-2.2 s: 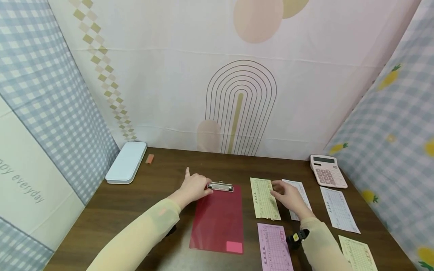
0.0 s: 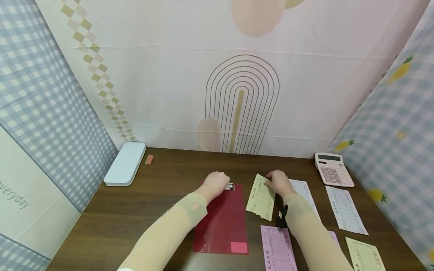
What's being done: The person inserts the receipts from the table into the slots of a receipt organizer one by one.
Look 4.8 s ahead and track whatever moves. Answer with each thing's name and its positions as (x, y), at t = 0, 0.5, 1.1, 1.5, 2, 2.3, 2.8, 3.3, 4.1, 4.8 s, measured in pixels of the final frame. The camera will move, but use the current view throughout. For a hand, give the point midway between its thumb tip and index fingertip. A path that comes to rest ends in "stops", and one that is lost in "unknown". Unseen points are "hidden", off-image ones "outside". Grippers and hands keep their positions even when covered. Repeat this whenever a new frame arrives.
yellow receipt: (262, 196) (260, 197) (257, 193) (258, 186) (257, 194) (245, 202) (224, 202) (225, 203) (224, 201) (223, 199)
right hand: (267, 180) (268, 181) (271, 183) (277, 180) (275, 186) (264, 194) (244, 201) (242, 198) stops

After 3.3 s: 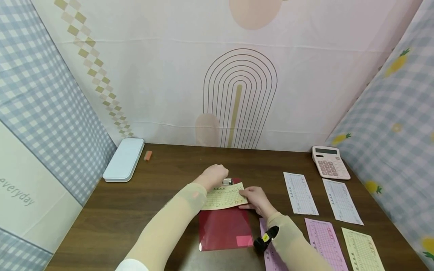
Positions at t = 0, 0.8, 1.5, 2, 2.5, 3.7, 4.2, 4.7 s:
right hand: (241, 193) (240, 192) (241, 190) (241, 188) (240, 187) (252, 182) (266, 182) (286, 178)

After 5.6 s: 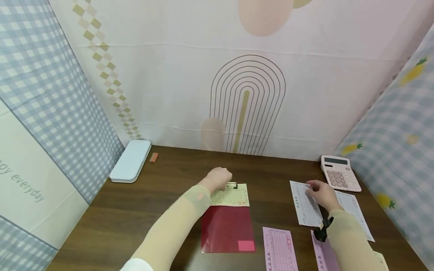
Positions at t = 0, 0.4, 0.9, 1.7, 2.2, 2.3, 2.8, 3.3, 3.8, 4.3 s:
white receipt: (306, 203) (305, 204) (305, 203) (296, 199) (296, 197) (296, 197) (289, 189) (289, 189) (283, 189) (277, 199)
right hand: (308, 188) (308, 188) (310, 184) (309, 188) (312, 188) (312, 187) (313, 189) (310, 189) (303, 186) (301, 196)

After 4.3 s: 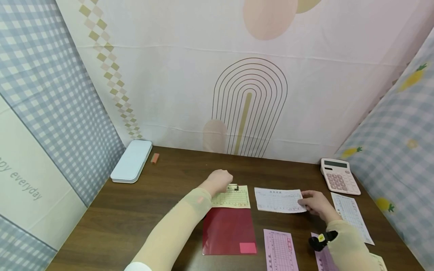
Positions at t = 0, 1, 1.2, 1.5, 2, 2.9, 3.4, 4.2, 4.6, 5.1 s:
white receipt: (279, 200) (281, 199) (283, 198) (279, 200) (258, 207) (234, 204) (230, 204) (229, 202) (228, 200) (229, 196)
right hand: (302, 198) (303, 199) (304, 197) (301, 199) (278, 204) (254, 204) (250, 203) (249, 201) (248, 199) (248, 196)

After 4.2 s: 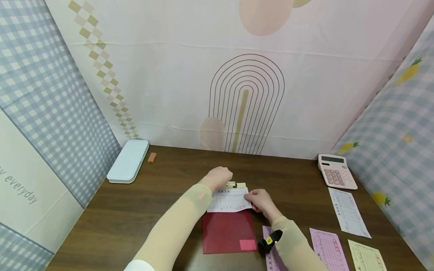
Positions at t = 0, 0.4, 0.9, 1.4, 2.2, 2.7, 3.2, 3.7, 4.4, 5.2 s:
right hand: (247, 199) (247, 196) (246, 194) (246, 192) (246, 193) (247, 192) (257, 192) (278, 195) (309, 196) (339, 196)

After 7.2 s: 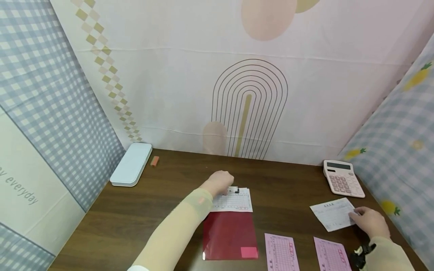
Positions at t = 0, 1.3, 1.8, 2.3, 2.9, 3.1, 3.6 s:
white receipt: (334, 214) (333, 216) (334, 217) (331, 216) (327, 209) (325, 208) (313, 202)
right hand: (354, 214) (355, 217) (355, 216) (357, 213) (351, 214) (348, 211) (338, 205)

